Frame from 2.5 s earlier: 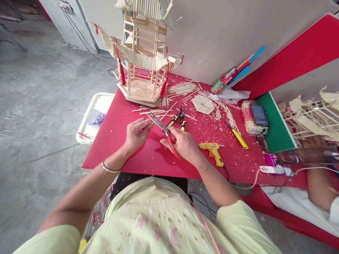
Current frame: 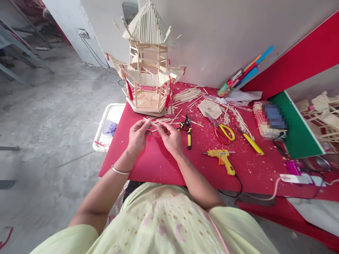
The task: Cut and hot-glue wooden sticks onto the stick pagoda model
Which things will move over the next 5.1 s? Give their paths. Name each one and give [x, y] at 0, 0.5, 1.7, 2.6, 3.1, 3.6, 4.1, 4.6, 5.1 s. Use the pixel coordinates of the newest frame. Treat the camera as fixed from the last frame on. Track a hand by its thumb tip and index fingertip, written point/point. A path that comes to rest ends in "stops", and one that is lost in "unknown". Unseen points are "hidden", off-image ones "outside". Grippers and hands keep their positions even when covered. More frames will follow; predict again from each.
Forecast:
yellow hot glue gun: [222, 158] [222, 158] [222, 158] [226, 154] [195, 136] [173, 120] [156, 111] stops
short wooden stick: hidden [157, 144] [157, 144] [157, 144] [158, 146] [143, 118] stops
short wooden stick: [154, 125] [159, 141] [159, 151] stops
left hand: [152, 121]/[150, 124] [147, 124]/[146, 125] [135, 105]/[132, 104] [132, 107]/[130, 105] [152, 141]/[151, 145] [137, 120]/[139, 120] [134, 120]/[138, 120] [133, 119]/[138, 119] [132, 118]/[137, 118]
right hand: [158, 127]/[158, 123] [162, 141]/[161, 143] [178, 142]/[176, 138] [222, 161]/[224, 159] [186, 145]/[192, 141] [169, 125]/[176, 125] [158, 115]/[162, 109] stops

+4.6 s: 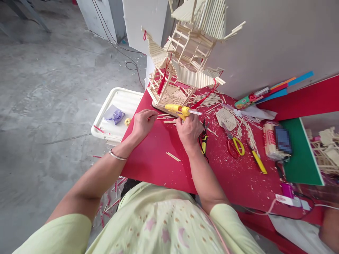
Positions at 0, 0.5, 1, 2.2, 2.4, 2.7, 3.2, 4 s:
yellow hot glue gun: [180, 111] [180, 112] [180, 112] [187, 115] [189, 115] [191, 116] [193, 116] [195, 117]
short wooden stick: [162, 115] [162, 114] [162, 115] [163, 113] [166, 112] [170, 111] stops
left hand: [154, 116]/[158, 117] [154, 115]/[159, 116] [155, 115]/[159, 116] [156, 114]/[158, 115] [158, 112]/[161, 114] [163, 109]/[166, 111] [160, 107]/[162, 109] [162, 107]/[164, 109]
right hand: [182, 117]/[185, 111] [183, 118]/[185, 112] [183, 118]/[185, 111] [189, 121]/[192, 116] [191, 122]/[194, 117] [193, 122]/[195, 117] [194, 123]/[196, 119] [193, 123]/[196, 121]

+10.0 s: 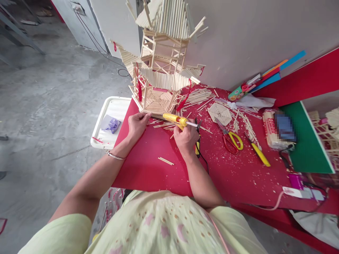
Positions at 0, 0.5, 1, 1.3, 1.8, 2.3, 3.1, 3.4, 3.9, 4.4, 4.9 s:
yellow hot glue gun: [178, 121] [178, 121] [178, 121] [178, 121] [178, 121] [178, 121] [178, 121] [178, 121] [180, 121] [186, 119] [185, 119]
right hand: [180, 125]/[182, 120] [180, 125]/[182, 120] [180, 125]/[182, 120] [180, 125]/[182, 120] [180, 125]/[182, 120] [180, 125]/[181, 120] [180, 125]/[181, 120] [180, 125]/[182, 120] [182, 125]/[184, 120] [187, 124]/[191, 121] [185, 125]/[188, 121]

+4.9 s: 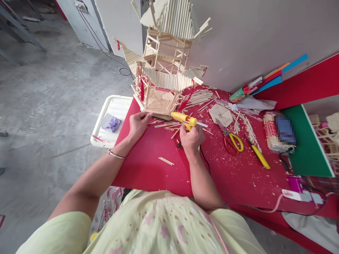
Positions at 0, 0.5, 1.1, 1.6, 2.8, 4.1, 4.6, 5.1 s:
yellow hot glue gun: [186, 120] [186, 120] [187, 121] [187, 121] [205, 137] [165, 120] [169, 122] [204, 134]
short wooden stick: [167, 160] [167, 160] [167, 160] [167, 160] [169, 145] [161, 122] [160, 122] [158, 130]
left hand: [152, 113]/[151, 119] [152, 113]/[151, 119] [152, 116]/[151, 119] [164, 155]/[164, 153] [169, 151]/[167, 149] [161, 120]/[158, 122] [160, 121]/[157, 123] [158, 136]/[158, 136]
right hand: [186, 125]/[189, 121] [186, 125]/[189, 121] [184, 125]/[189, 121] [181, 129]/[188, 125] [198, 147]/[201, 143] [169, 121]/[171, 113] [174, 123]/[175, 116] [194, 142]/[201, 142]

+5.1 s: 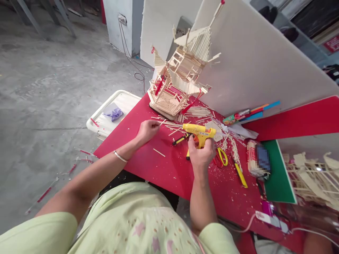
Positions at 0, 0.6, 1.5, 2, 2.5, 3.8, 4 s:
yellow hot glue gun: [200, 133] [214, 164] [216, 164] [209, 159] [206, 153] [221, 155] [231, 158]
wooden stick pagoda model: [181, 76] [181, 76] [181, 76] [181, 76] [181, 77] [192, 73] [195, 72]
short wooden stick: [162, 123] [161, 136] stops
left hand: [160, 127]/[161, 127] [159, 140]/[154, 143] [156, 103]/[155, 101] [148, 94]/[150, 87] [155, 89]/[156, 85] unknown
right hand: [191, 137]/[197, 139] [210, 169]/[212, 173] [211, 169]/[214, 175] [206, 163]/[208, 165] [202, 156]/[205, 157] [214, 157]/[216, 161] [223, 160]/[222, 163]

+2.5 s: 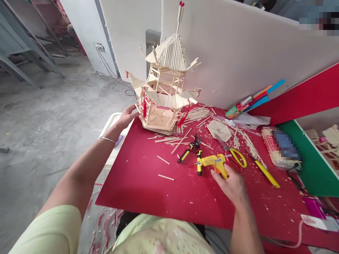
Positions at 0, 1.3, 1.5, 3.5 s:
yellow hot glue gun: [217, 164] [234, 164] [248, 167] hidden
wooden stick pagoda model: [164, 92] [173, 87] [174, 86] [137, 115]
right hand: [214, 169]/[218, 167] [227, 170]/[231, 172] [239, 174]/[239, 174] unknown

